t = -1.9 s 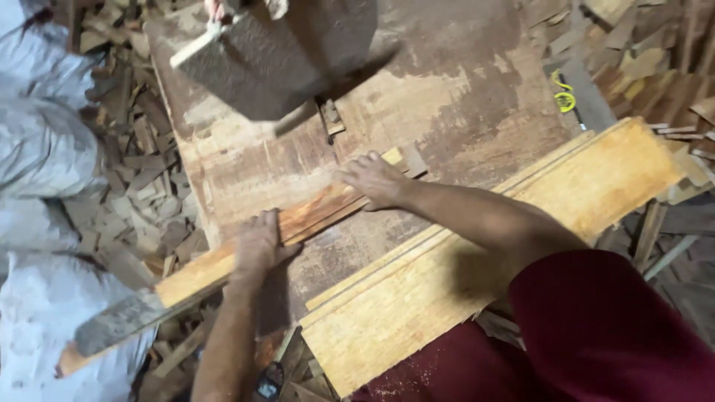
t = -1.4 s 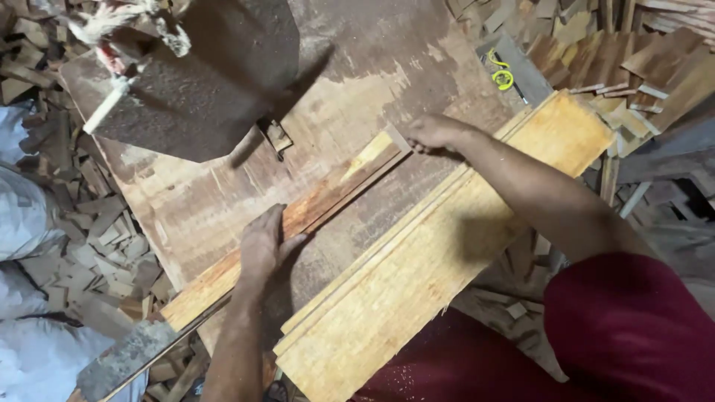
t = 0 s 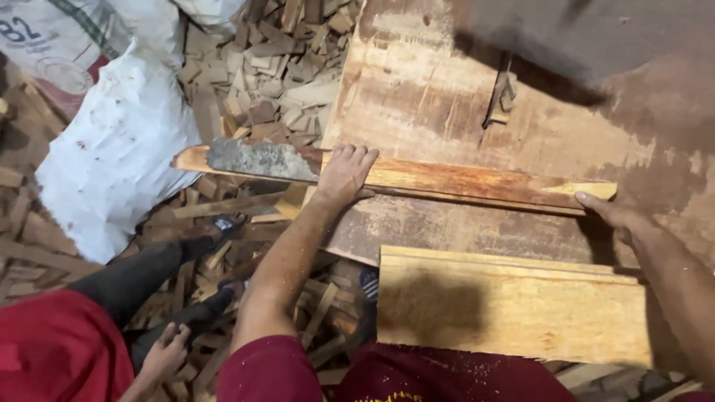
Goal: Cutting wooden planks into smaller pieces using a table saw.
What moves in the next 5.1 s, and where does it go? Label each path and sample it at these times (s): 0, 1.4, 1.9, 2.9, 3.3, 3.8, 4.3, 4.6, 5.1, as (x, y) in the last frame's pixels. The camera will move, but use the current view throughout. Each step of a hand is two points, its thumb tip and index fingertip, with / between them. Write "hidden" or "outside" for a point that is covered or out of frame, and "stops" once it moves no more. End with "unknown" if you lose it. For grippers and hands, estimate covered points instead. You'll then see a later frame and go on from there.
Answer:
bundle of long reddish planks: (397, 179) (372, 178) (369, 178) (369, 174) (367, 175) (376, 179) (369, 175) (380, 178) (515, 162)
left hand: (374, 197)/(374, 150) (363, 197)/(376, 152) (360, 200)/(375, 154) (363, 198)/(378, 152) (361, 199)/(375, 151) (354, 195)/(368, 154) (297, 186)/(300, 146) (304, 184)/(302, 149) (426, 174)/(431, 132)
right hand: (578, 195)/(584, 194) (571, 198)/(586, 193) (574, 200)/(611, 202) (572, 198)/(578, 191) (570, 200)/(608, 195) (396, 221)/(401, 163) (376, 197)/(375, 152) (398, 192)/(394, 154) (515, 200)/(533, 155)

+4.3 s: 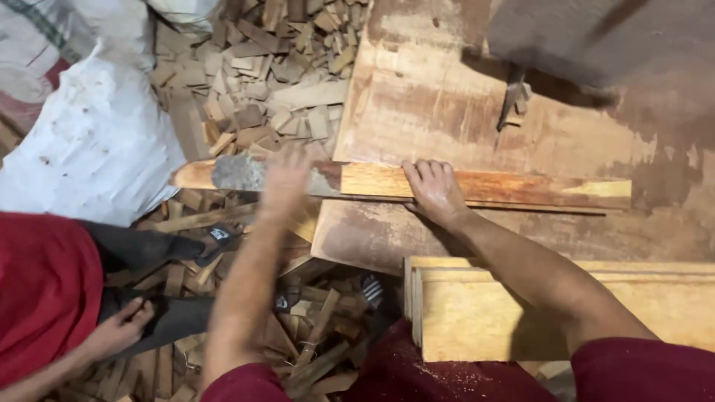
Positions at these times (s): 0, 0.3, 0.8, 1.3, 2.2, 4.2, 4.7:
bundle of long reddish planks: (402, 184) (409, 187) (557, 165) (570, 165) (573, 148) (570, 110) (603, 108)
left hand: (320, 197)/(323, 155) (329, 196)/(326, 159) (455, 181)/(460, 138) (469, 172)/(474, 127) (474, 160)/(474, 109) unknown
right hand: (408, 207)/(409, 161) (427, 201)/(425, 162) (541, 204)/(559, 159) (557, 193)/(574, 147) (561, 178)/(579, 130) (561, 148)/(583, 99) unknown

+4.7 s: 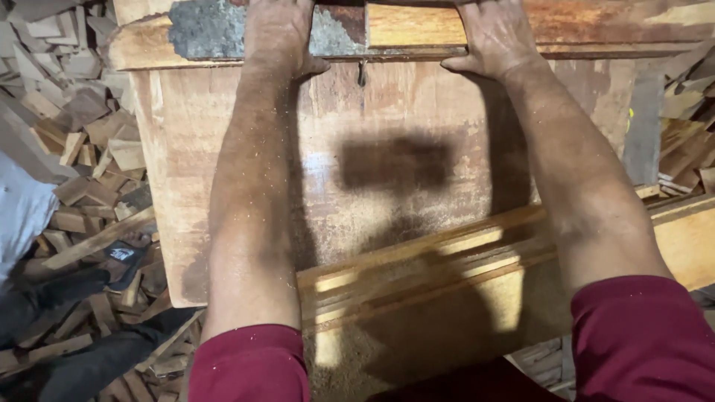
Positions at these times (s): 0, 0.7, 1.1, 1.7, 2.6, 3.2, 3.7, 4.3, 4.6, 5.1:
bundle of long reddish planks: (465, 36) (529, 19) (575, 21) (536, 187) (278, 283) outside hidden hidden hidden hidden
tapered wood offcut with grey patch: hidden (225, 15) (217, 152) (203, 240) (291, 246) (318, 179) (305, 160) (297, 72) (295, 54) (291, 29)

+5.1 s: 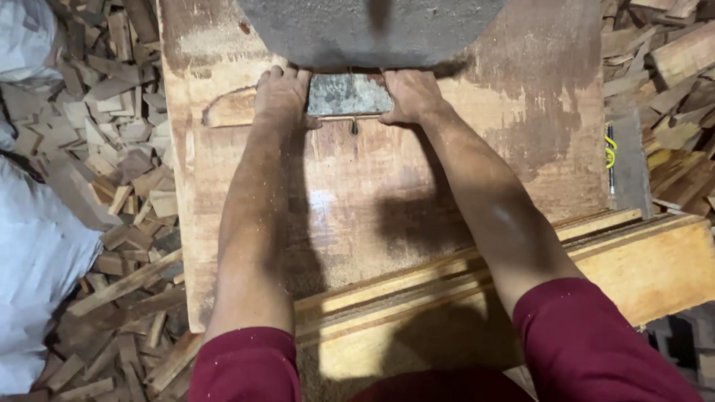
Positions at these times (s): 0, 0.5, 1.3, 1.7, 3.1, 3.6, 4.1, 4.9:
tapered wood offcut with grey patch: (302, 98) (284, 105) (292, 243) (344, 210) (330, 96) (254, 216) hidden hidden
stack of wide yellow boards: (508, 307) (508, 307) (508, 307) (508, 307) (508, 307) (508, 307) (508, 307) (491, 309)
left hand: (318, 130)/(303, 73) (312, 135)/(293, 82) (287, 263)/(275, 211) (346, 237)/(344, 187) (318, 89)/(319, 77) (257, 227)/(264, 181) outside (280, 377)/(291, 338)
right hand: (383, 122)/(387, 74) (379, 99)/(390, 58) (480, 141)/(485, 94) (398, 236)/(390, 174) (379, 118)/(382, 64) (438, 153)/(428, 152) unknown

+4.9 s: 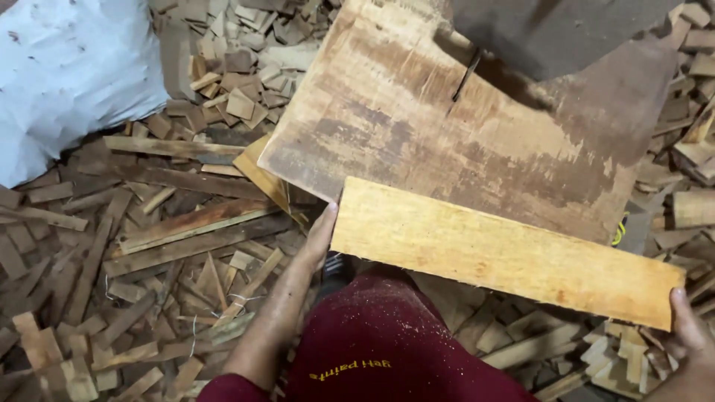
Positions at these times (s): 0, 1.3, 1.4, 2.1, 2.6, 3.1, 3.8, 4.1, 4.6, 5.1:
stack of wide yellow boards: (503, 252) (473, 260) (464, 265) (423, 244) (420, 242) (418, 243) (416, 243) (414, 243) (411, 245) (411, 248)
left hand: (332, 203)/(342, 193) (321, 226)/(332, 213) (339, 244)/(349, 237) (337, 229)/(344, 224) (339, 230)/(342, 226) (339, 229)/(340, 224) (338, 224)/(324, 214) (336, 226)/(323, 215) (342, 246)/(318, 223) (339, 248)/(314, 225)
right hand: (674, 288)/(652, 286) (493, 236)/(500, 208) (488, 234)/(494, 213) (490, 215)/(497, 204) (494, 211)/(502, 202) stops

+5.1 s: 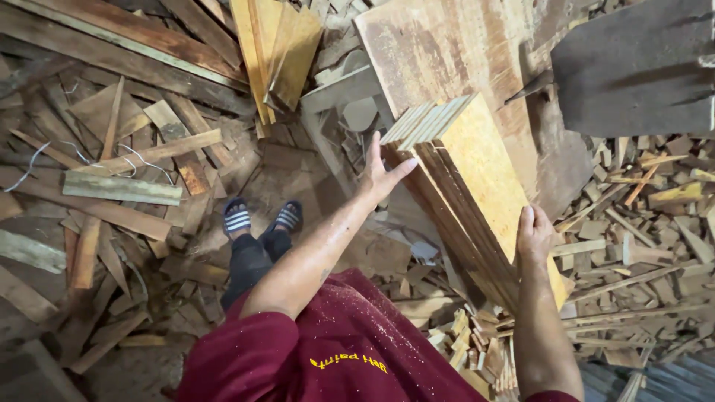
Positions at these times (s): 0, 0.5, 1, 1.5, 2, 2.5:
stack of wide yellow boards: (476, 199) (484, 207) (492, 212) (498, 213) (507, 218) (484, 200)
left hand: (413, 164)/(374, 131) (419, 155)/(381, 119) (425, 154)/(384, 115) (435, 151)/(393, 106) (415, 149)/(402, 121) (386, 125)/(390, 120)
right hand: (528, 207)/(529, 202) (528, 206)/(530, 202) (528, 207)/(530, 203) (526, 207)/(530, 202) (530, 208)/(532, 205) (520, 202)/(511, 190)

